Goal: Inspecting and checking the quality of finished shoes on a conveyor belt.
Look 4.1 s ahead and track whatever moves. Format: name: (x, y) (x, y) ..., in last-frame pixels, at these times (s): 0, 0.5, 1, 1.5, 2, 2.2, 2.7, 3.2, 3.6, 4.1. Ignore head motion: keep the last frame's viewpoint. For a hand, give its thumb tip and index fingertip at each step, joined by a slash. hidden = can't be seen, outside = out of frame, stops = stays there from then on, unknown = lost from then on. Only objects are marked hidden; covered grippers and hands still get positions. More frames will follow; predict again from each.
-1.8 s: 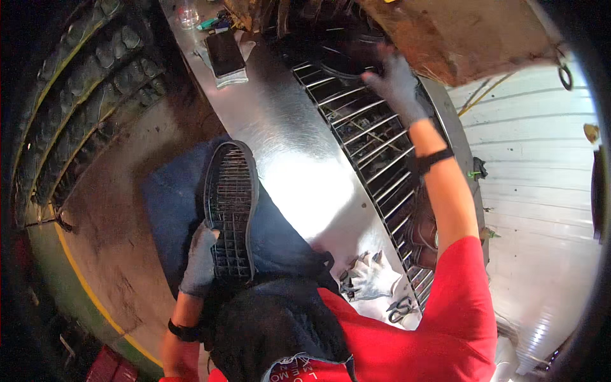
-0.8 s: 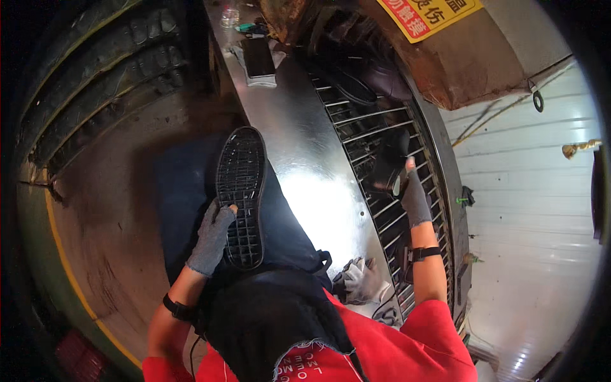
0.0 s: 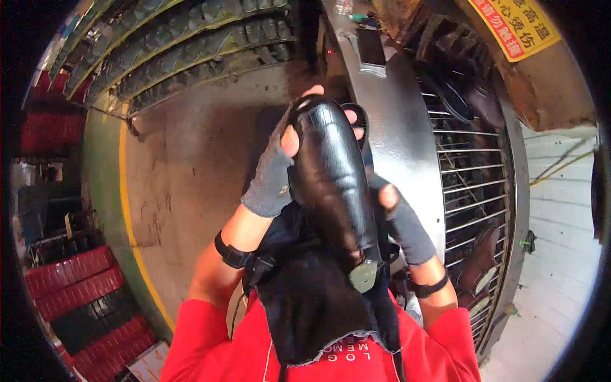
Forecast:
black rubber sole: (359, 143) (325, 174) (316, 151) (298, 125) (304, 119) (299, 123) (296, 130) (342, 135) (357, 136) (319, 143)
black leather boot upper: (332, 181) (381, 169) (400, 174) (341, 158) (348, 160) (345, 159) (280, 183) (314, 181) (381, 190) (365, 167)
left hand: (293, 130)/(319, 90) (337, 120)/(330, 108) (291, 72)/(333, 72) (298, 51)/(344, 57) (324, 61)/(362, 65) (323, 76)/(350, 67) (225, 169)/(244, 85) (272, 161)/(294, 112) (376, 192)/(376, 109) (354, 149)/(313, 79)
right hand: (391, 175)/(350, 170) (415, 160)/(381, 161) (442, 157)/(391, 155) (387, 150)/(332, 163) (404, 151)/(344, 159) (391, 166)/(340, 164) (326, 170)/(342, 184) (363, 187)/(365, 139) (387, 170)/(382, 112) (398, 200)/(384, 151)

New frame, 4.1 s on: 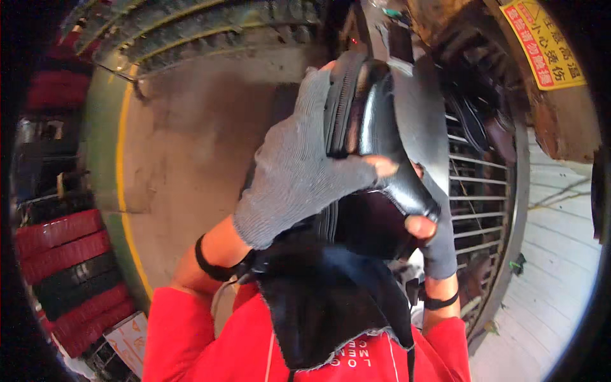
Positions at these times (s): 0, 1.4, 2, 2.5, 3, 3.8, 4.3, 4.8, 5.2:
black rubber sole: (334, 143) (324, 169) (336, 166) (333, 155) (335, 210) (346, 153) (367, 138) (284, 158) (441, 212)
black leather boot upper: (380, 177) (337, 102) (339, 112) (339, 104) (343, 147) (312, 176) (321, 172) (330, 159) (456, 236)
left hand: (376, 160)/(341, 75) (325, 149)/(326, 102) (332, 156)/(327, 115) (334, 140)/(327, 97) (309, 158)/(326, 161) (250, 98)/(320, 103) (286, 129)/(336, 120) (289, 121)/(297, 109) (367, 134)/(376, 126)
right hand: (411, 219)/(400, 160) (353, 140)/(359, 119) (348, 155)/(360, 130) (341, 140)/(351, 97) (367, 212)/(383, 123) (377, 217)/(359, 182) (341, 173)/(379, 101) (374, 178)/(363, 149) (482, 243)/(465, 229)

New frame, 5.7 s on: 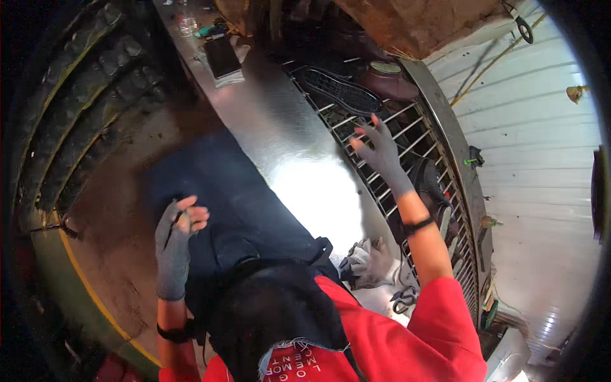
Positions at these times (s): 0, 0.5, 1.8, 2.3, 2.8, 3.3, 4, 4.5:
black rubber sole: (339, 91) (333, 185) (236, 201) (224, 233) (212, 209) (211, 206) (175, 185) (175, 158)
brown leather boot upper: (389, 82) (389, 82) (389, 127) (266, 196) (238, 214) (274, 179) (217, 206) (217, 213)
left hand: (182, 214)/(191, 199) (273, 223)/(257, 170) (235, 211)/(240, 201) (198, 175)/(186, 142) (182, 149)/(192, 136) (155, 156)/(196, 132) (144, 142)/(186, 110) (177, 183)/(176, 132)
right hand: (357, 145)/(364, 130) (335, 149)/(323, 121) (400, 136)/(403, 128) (325, 222)/(314, 184) (267, 186)/(242, 194) (320, 150)/(268, 169) (259, 172)/(232, 190) (259, 185)/(234, 197)

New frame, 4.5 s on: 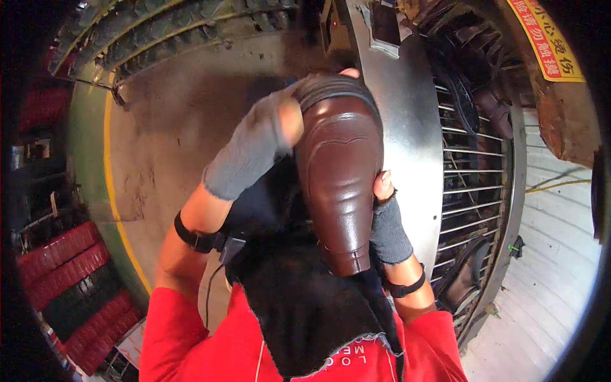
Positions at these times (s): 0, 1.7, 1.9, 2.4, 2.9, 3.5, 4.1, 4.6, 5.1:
black rubber sole: (320, 94) (324, 76) (316, 106) (336, 124) (316, 150) (323, 210) (321, 130) (326, 212) (288, 105)
brown leather boot upper: (340, 177) (372, 137) (358, 163) (373, 157) (291, 138) (314, 115) (314, 86) (331, 145) (394, 196)
left hand: (324, 122)/(330, 68) (382, 122)/(311, 30) (368, 138)/(301, 54) (360, 205)/(328, 115) (288, 187)/(310, 174) (303, 235)/(317, 186) (312, 134)/(307, 90) (317, 236)/(317, 111) (340, 290)/(433, 240)
right hand: (380, 170)/(335, 162) (382, 251)/(391, 138) (377, 220)/(380, 153) (386, 234)/(379, 166) (341, 125)/(348, 95) (350, 233)/(347, 191) (335, 133)/(338, 104) (341, 242)/(335, 148) (461, 167)/(393, 155)

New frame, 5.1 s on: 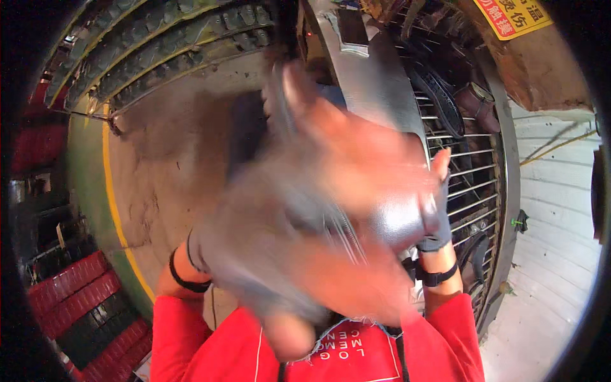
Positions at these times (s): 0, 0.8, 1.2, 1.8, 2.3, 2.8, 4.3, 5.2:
black rubber sole: (282, 119) (452, 211) (451, 244) stops
brown leather boot upper: (382, 186) (468, 218) (467, 243) stops
black rubber sole: (439, 100) (439, 100) (439, 100) (409, 155) (309, 152) (309, 150) (292, 81) (262, 103)
brown leather boot upper: (478, 107) (478, 107) (478, 107) (478, 107) (473, 110) (474, 113) (322, 151) (313, 150)
left hand: (330, 253)/(381, 187) (309, 152)/(320, 140) (299, 146)/(309, 137) (369, 189)/(387, 127) (297, 162)/(299, 155) (298, 159)/(300, 154) (281, 82)/(326, 72) (252, 42)/(306, 45)
right hand: (441, 152)/(377, 151) (482, 227)/(474, 219) (436, 157)/(447, 147) (463, 102)/(429, 92) (461, 107)/(473, 93) (463, 107)/(470, 91) (361, 146)/(327, 149) (345, 141)/(315, 148)

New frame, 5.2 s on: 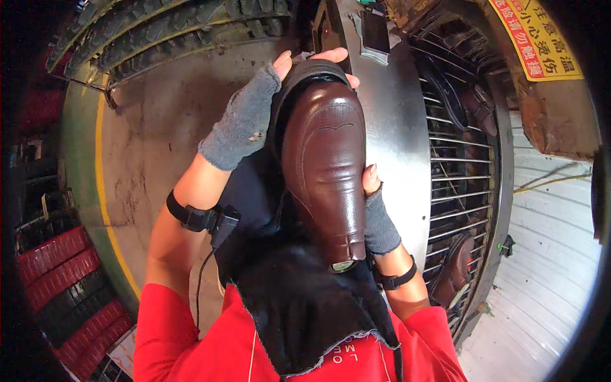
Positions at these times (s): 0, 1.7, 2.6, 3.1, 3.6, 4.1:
black rubber sole: (284, 115) (356, 98) (321, 127) (371, 166) (300, 142) (312, 140)
brown leather boot upper: (326, 167) (325, 188) (370, 180) (388, 212) (349, 156) (308, 104)
left hand: (286, 42)/(339, 53) (314, 154)/(321, 94) (322, 187)/(299, 117) (311, 180)/(333, 124) (297, 113)/(291, 70) (296, 161)/(296, 120)
right hand: (362, 163)/(323, 161) (376, 156)/(402, 91) (397, 198)/(379, 168) (349, 180)/(347, 154) (328, 100)/(329, 85) (324, 164)/(332, 135)

